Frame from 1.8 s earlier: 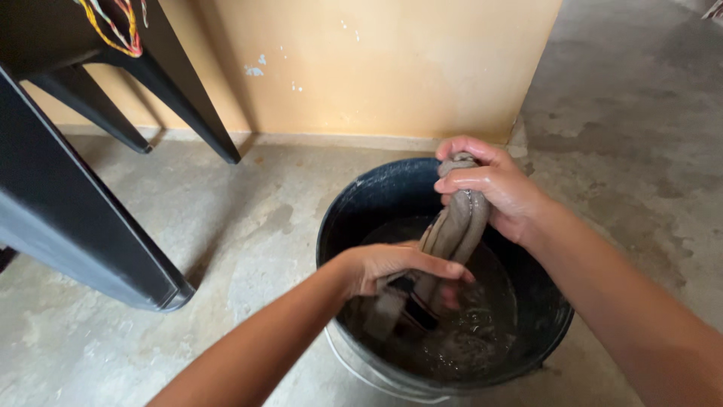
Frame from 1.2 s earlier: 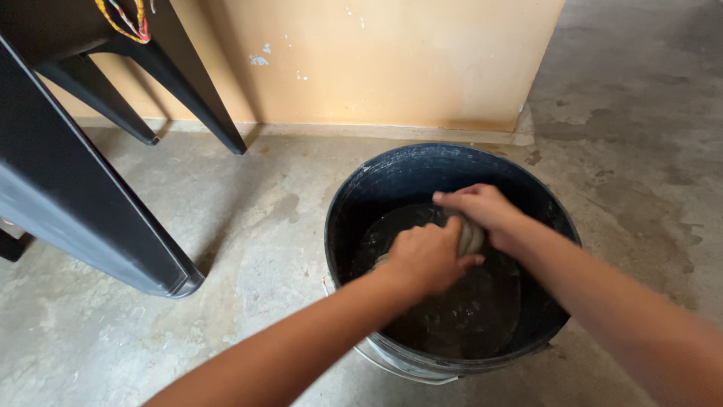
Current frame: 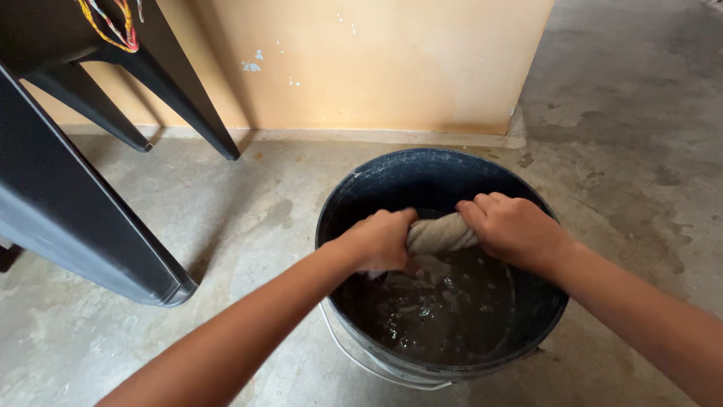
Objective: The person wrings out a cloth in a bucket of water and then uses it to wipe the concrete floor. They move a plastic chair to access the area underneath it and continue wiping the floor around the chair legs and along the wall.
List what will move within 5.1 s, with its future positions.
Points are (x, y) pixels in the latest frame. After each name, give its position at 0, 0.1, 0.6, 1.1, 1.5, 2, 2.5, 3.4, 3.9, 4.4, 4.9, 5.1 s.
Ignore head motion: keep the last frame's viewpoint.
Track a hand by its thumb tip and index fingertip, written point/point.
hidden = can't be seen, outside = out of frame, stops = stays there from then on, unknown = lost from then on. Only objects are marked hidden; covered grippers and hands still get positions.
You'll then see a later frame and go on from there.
grey cloth with dark stripe: (438, 234) (442, 232) (449, 241) (422, 239) (433, 245) (431, 238) (428, 204) (443, 167) (403, 197) (393, 219) (376, 268) (380, 262)
left hand: (416, 273)/(410, 228) (417, 255)/(411, 214) (423, 260)/(446, 221) (441, 223)/(444, 247) (447, 255)/(454, 254) (391, 241)/(398, 221) (419, 202)/(401, 177) (475, 211)/(461, 200) (410, 210)/(445, 224) (417, 191)/(457, 209) (453, 257)/(439, 261) (427, 270)/(406, 241)
right hand: (480, 231)/(470, 213) (479, 240)/(475, 226) (469, 272)/(455, 262) (472, 237)/(466, 168) (479, 215)/(467, 185) (458, 255)/(463, 236) (423, 237)/(427, 231) (435, 247)/(420, 223) (453, 226)/(449, 193) (455, 229)/(448, 187) (442, 236)/(438, 203) (447, 240)/(436, 215)

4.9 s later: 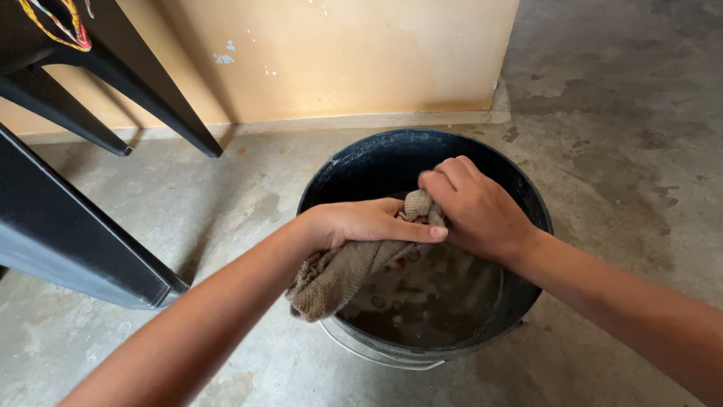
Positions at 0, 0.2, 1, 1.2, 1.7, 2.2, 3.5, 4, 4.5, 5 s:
grey cloth with dark stripe: (367, 251) (373, 245) (413, 227) (379, 227) (366, 278) (381, 263) (405, 188) (400, 188) (374, 184) (384, 173)
left hand: (441, 235)/(431, 241) (420, 251)/(399, 222) (427, 236)/(416, 208) (436, 204)/(425, 214) (440, 254)/(435, 275) (413, 258)/(408, 236) (437, 179)/(437, 168) (386, 186)/(409, 169) (413, 193)/(404, 159) (381, 186)/(368, 151)
right hand: (432, 215)/(425, 183) (438, 220)/(426, 194) (439, 242)/(423, 207) (440, 240)/(444, 154) (429, 240)/(406, 209) (448, 239)/(420, 198) (432, 219)/(437, 209) (437, 207)/(429, 193) (451, 194)/(441, 104) (460, 152)/(440, 101)

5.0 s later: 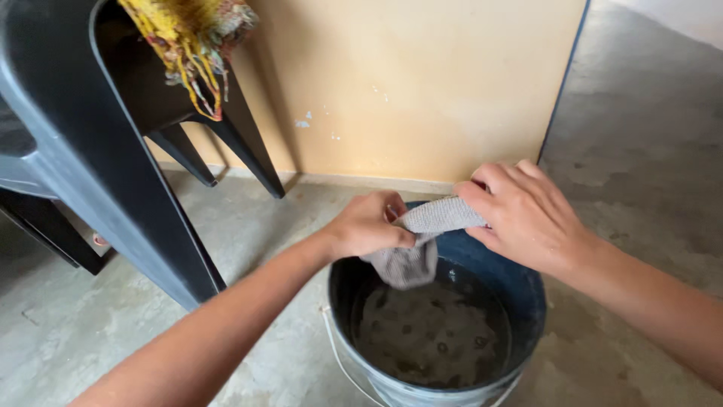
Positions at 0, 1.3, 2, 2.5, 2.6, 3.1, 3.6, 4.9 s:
grey cloth with dark stripe: (413, 235) outside (39, 294) (105, 260) (137, 245) (80, 273) outside outside
left hand: (409, 245)/(403, 217) outside outside (13, 341)/(17, 329) (8, 366)/(6, 352) outside outside outside
right hand: (473, 229)/(460, 191) (12, 232)/(19, 216) (84, 279)/(89, 262) (110, 270)/(113, 257) (151, 252)/(153, 238) (82, 290)/(87, 274) outside outside

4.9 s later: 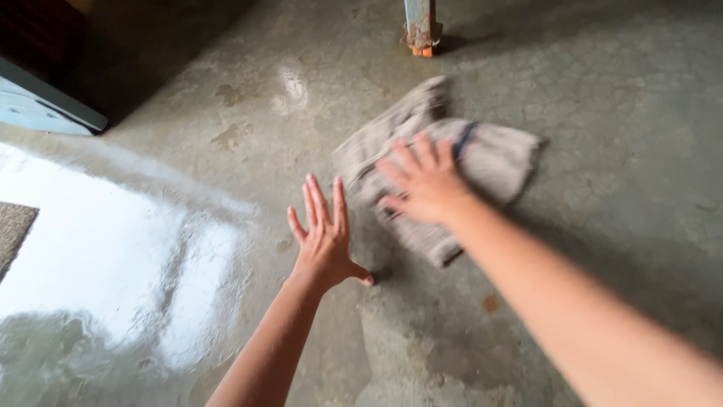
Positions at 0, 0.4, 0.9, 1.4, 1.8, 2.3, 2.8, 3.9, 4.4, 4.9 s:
grey cloth with dark stripe: (438, 167) outside outside (319, 406) outside hidden hidden hidden hidden hidden
left hand: (371, 287)/(333, 184) (327, 281)/(327, 215) (315, 306)/(307, 249) (321, 307)/(311, 255) (454, 302)/(453, 250) outside unknown
right hand: (382, 203)/(379, 161) outside (529, 358)/(479, 328) outside outside outside unknown

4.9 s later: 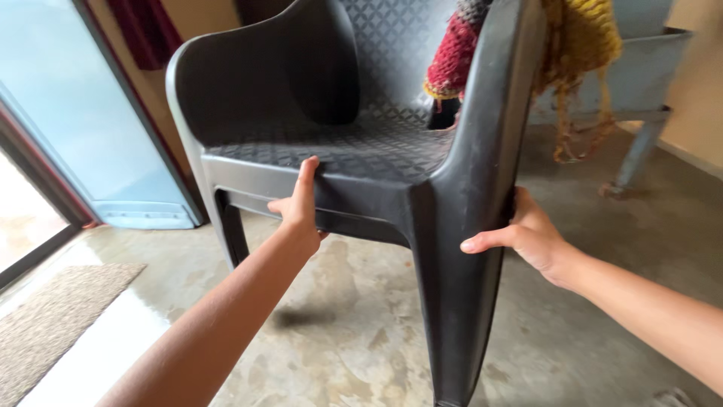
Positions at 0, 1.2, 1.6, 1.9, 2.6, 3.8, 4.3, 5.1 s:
grey cloth with dark stripe: (673, 399) (673, 399) (673, 399) outside outside outside outside outside
black plastic chair: (367, 158) (251, 167) (251, 167) (251, 167) hidden hidden hidden hidden
left hand: (313, 159)/(275, 203) (391, 195)/(344, 209) (557, 273)/(513, 257) (600, 325)/(558, 290) outside outside outside outside
right hand: (468, 245)/(472, 197) (481, 279)/(474, 248) outside outside outside outside outside outside

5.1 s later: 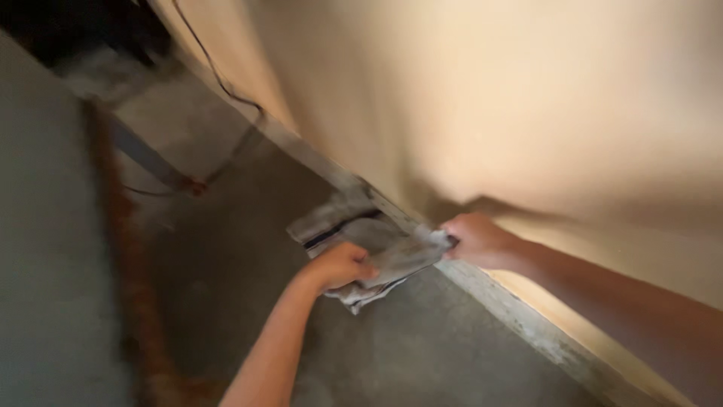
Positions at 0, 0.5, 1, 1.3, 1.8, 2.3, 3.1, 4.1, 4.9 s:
grey cloth with dark stripe: (364, 249) (443, 248) (446, 221) (393, 183) (297, 170) (248, 206) (261, 210) (350, 215) (304, 186)
left hand: (377, 275)/(369, 276) (363, 285)/(322, 258) (379, 317)/(309, 294) (416, 329)/(306, 306) (348, 260)/(268, 254) (270, 255)/(223, 261) (261, 242)/(235, 246) (341, 275)/(320, 258) (265, 344)/(257, 335)
right hand: (444, 258)/(448, 248) (419, 287)/(427, 240) (391, 249)/(398, 210) (357, 207)/(359, 172) (290, 191)/(285, 169) (235, 234)/(235, 210) (299, 248)/(269, 244) (375, 253)/(369, 226) (301, 203)/(302, 177)

